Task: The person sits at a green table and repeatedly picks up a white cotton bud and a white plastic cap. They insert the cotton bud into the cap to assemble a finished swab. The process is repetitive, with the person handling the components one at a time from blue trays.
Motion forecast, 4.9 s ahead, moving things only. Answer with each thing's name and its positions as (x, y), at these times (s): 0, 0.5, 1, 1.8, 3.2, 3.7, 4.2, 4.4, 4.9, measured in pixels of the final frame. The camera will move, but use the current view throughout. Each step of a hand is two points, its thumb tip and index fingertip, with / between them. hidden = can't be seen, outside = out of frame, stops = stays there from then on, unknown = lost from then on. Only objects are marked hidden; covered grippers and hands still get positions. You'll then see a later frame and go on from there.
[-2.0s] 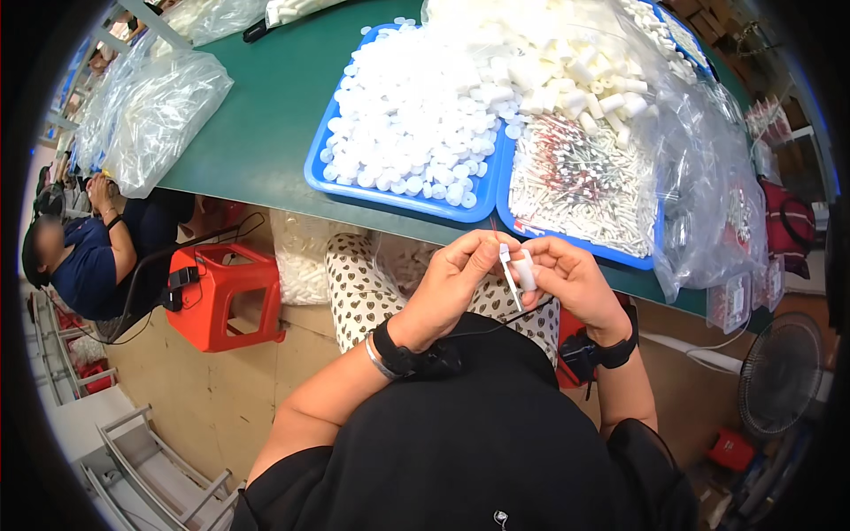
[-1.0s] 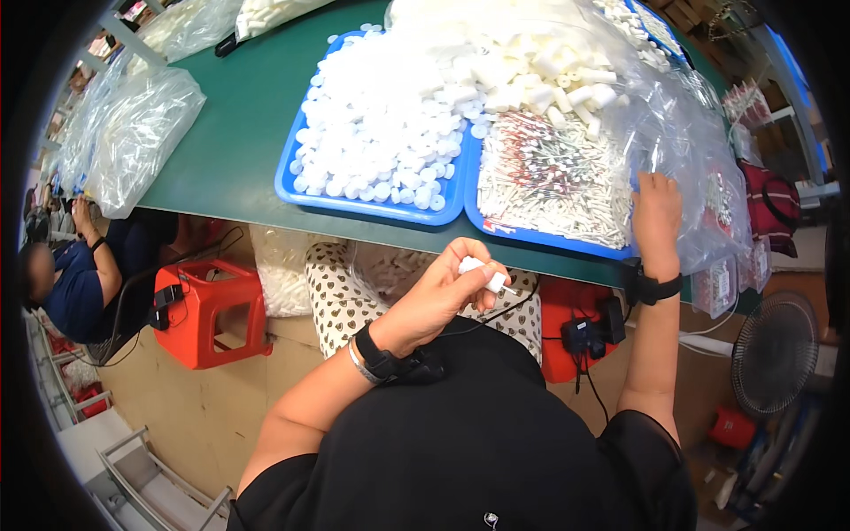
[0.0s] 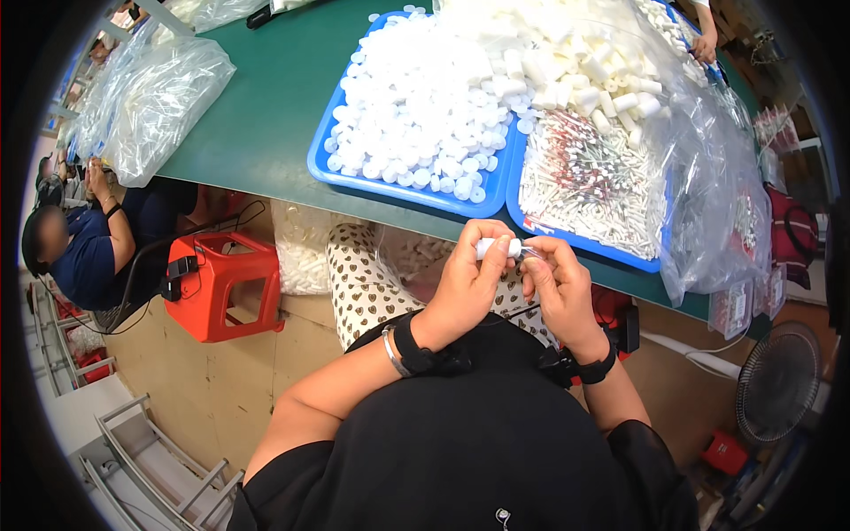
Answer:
white cylindrical sleeve: (502, 248) (507, 269) (506, 270) (495, 252) hidden hidden hidden hidden hidden
thin white stick with wires: hidden hidden hidden hidden hidden hidden (585, 219) (574, 226) (556, 235)
left hand: (507, 242)/(508, 234) (531, 273)/(542, 239) (500, 247)/(531, 230) (472, 220)/(516, 219) (417, 238)/(427, 242) (463, 209)/(460, 199) (468, 196)/(461, 190) (469, 201)/(462, 196) (473, 183)/(473, 179)
right hand: (526, 264)/(524, 252) (510, 280)/(511, 263) (502, 272)/(509, 255) (487, 261)/(495, 242) (561, 229)/(555, 217) (581, 206)/(581, 196) (581, 228)/(586, 218) (570, 235)/(576, 227) (555, 243)/(562, 236)

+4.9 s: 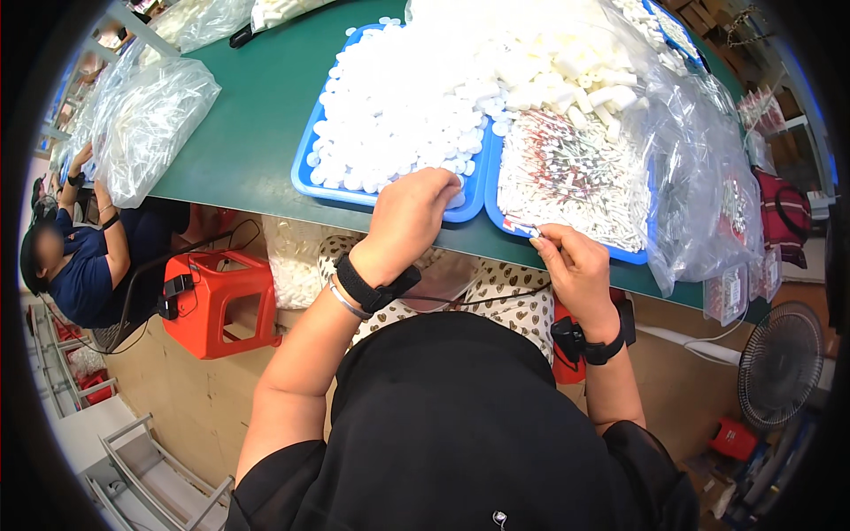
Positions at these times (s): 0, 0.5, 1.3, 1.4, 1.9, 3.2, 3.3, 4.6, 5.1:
thin white stick with wires: (538, 234) (534, 234) (521, 248) (524, 245) (527, 245) (519, 242) (516, 240) (514, 240) (496, 216)
small round white cap: hidden (493, 210) (495, 221) (494, 222) (497, 226) (511, 235) (509, 235) (490, 223) (474, 204)
left hand: (452, 188)/(453, 183) (479, 202)/(495, 206) (481, 213)/(499, 209) (488, 216)/(501, 208) (490, 223)/(503, 214) (502, 235)/(521, 236) (500, 236)/(519, 240) (475, 217)/(489, 214) (461, 203)/(473, 195)
right hand: (538, 241)/(544, 234) (536, 244)/(543, 238) (528, 254)/(534, 248) (531, 252)/(536, 244) (530, 250)/(538, 255) (520, 250)/(522, 253) (517, 247)/(515, 253) (534, 210)/(528, 205) (529, 234)/(530, 228)

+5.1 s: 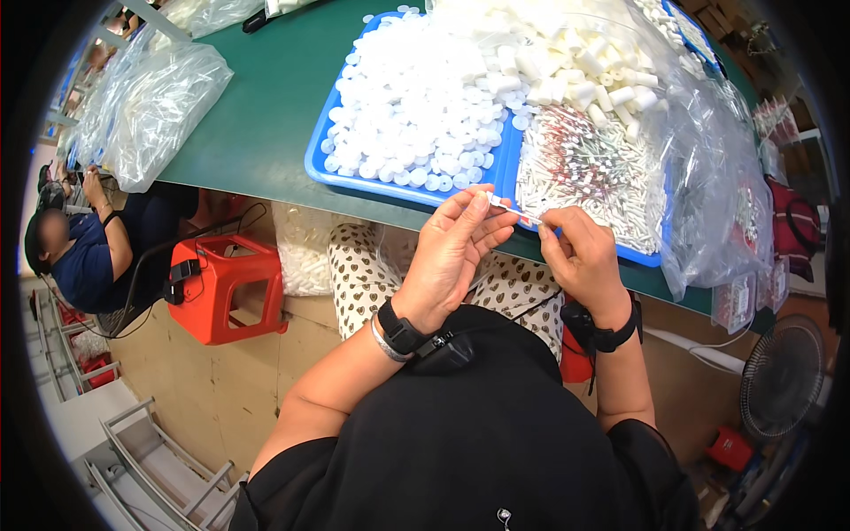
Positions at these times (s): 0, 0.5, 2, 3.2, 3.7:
thin white stick with wires: (514, 211) (524, 219) (529, 272) (539, 269) hidden
small round white cap: (491, 198) (512, 212) (521, 240) (498, 244) (479, 233)
white cylindrical sleeve: hidden hidden (537, 265) (521, 259) (506, 240)
clear small tube: hidden hidden hidden (668, 185) (530, 249)
left hand: (479, 196)/(491, 188) (503, 216)/(512, 196) (510, 232)/(527, 232) (510, 234)/(519, 252) (500, 226)/(506, 228)
right hand: (546, 231)/(548, 225) (535, 228)/(526, 227) (542, 254)/(522, 252) (657, 207)/(669, 193) (535, 271)/(543, 249)

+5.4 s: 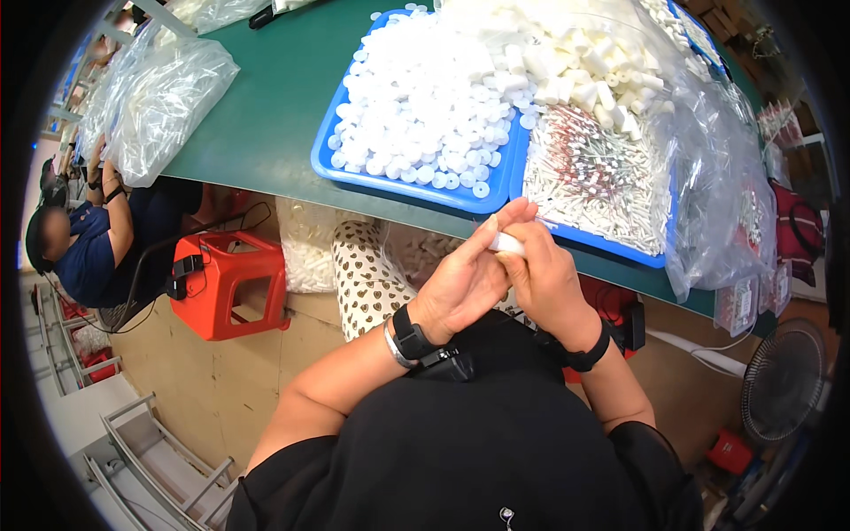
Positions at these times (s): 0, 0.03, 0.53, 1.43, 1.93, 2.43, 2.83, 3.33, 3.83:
white cylindrical sleeve: (507, 244) (510, 244) (500, 241) (465, 262) hidden hidden hidden hidden hidden
thin white stick with wires: hidden hidden hidden hidden hidden hidden (647, 186) (625, 201) (573, 217)
left hand: (495, 223)/(523, 204) (494, 221)/(524, 203) (476, 212)/(519, 204) (457, 236)/(477, 256) (442, 233)/(448, 239) (478, 185)/(481, 171) (472, 184)/(465, 179) (484, 171)/(482, 166) (494, 204)/(522, 217)
right hand: (504, 255)/(509, 234) (504, 254)/(510, 232) (499, 248)/(505, 234) (464, 269)/(468, 260) (627, 209)/(631, 206) (642, 200)/(646, 196) (648, 191)/(646, 189) (621, 207)/(619, 197) (568, 222)/(566, 209)

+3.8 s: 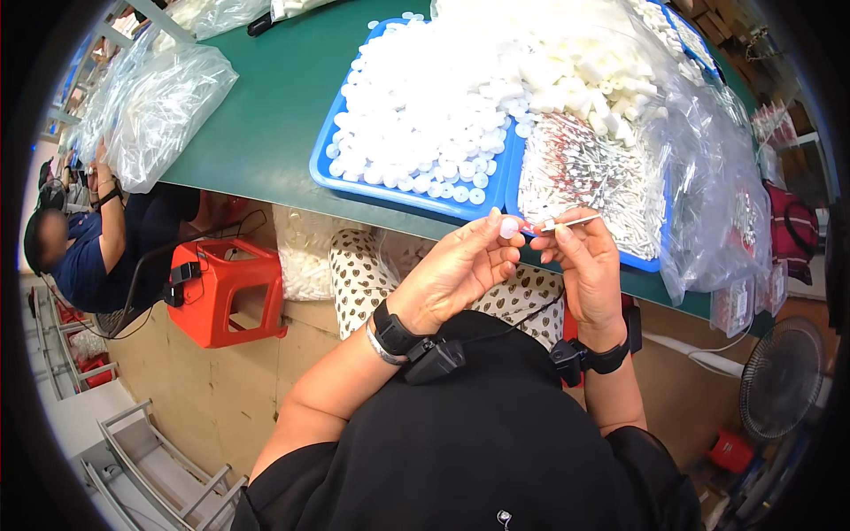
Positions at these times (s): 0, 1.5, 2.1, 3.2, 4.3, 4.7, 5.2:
thin white stick with wires: (568, 223) (519, 236) (516, 243) (514, 187) (538, 238) (527, 227) (547, 239)
small round white cap: (509, 228) (510, 227) (495, 219) (495, 175) (520, 218) (509, 202) (525, 217)
white cylindrical sleeve: hidden hidden hidden hidden (620, 129) (617, 135) (535, 228)
left hand: (491, 211)/(518, 224) (496, 223)/(512, 230) (480, 211)/(496, 221) (487, 171)/(499, 164) (508, 208)/(524, 205) (499, 194)/(520, 191) (518, 216)/(531, 206)
right hand: (563, 228)/(561, 216) (532, 243)/(530, 237) (549, 203)/(553, 207) (556, 215)/(557, 204) (619, 132)/(624, 124) (616, 150)/(615, 139) (541, 241)/(547, 233)

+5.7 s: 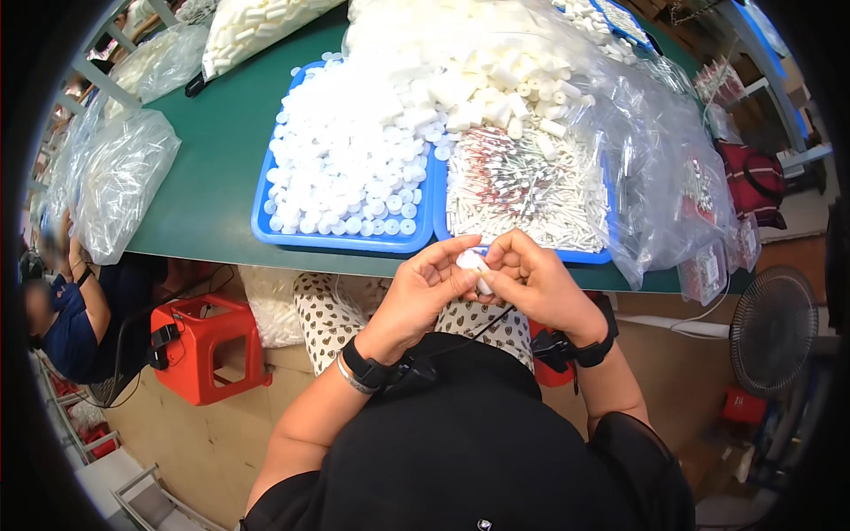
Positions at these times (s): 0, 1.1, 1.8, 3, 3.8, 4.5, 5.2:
small round white cap: (465, 260) (431, 266) hidden hidden hidden hidden hidden
white cylindrical sleeve: (477, 269) (460, 269) (460, 288) (446, 283) (435, 286) (435, 291) (413, 292)
clear small tube: hidden (483, 274) hidden hidden (457, 305) (457, 308) hidden
left hand: (470, 268)/(477, 242) (450, 255)/(461, 258) (475, 288)/(484, 247) (426, 260)/(459, 237) (395, 256)/(439, 236) (398, 261)/(447, 250) (395, 264)/(438, 260)
right hand: (491, 273)/(495, 259) (484, 287)/(485, 263) (461, 300)/(461, 279) (445, 287)/(447, 273) (448, 261)/(427, 297) (445, 265)/(429, 304) (413, 300)/(417, 289)

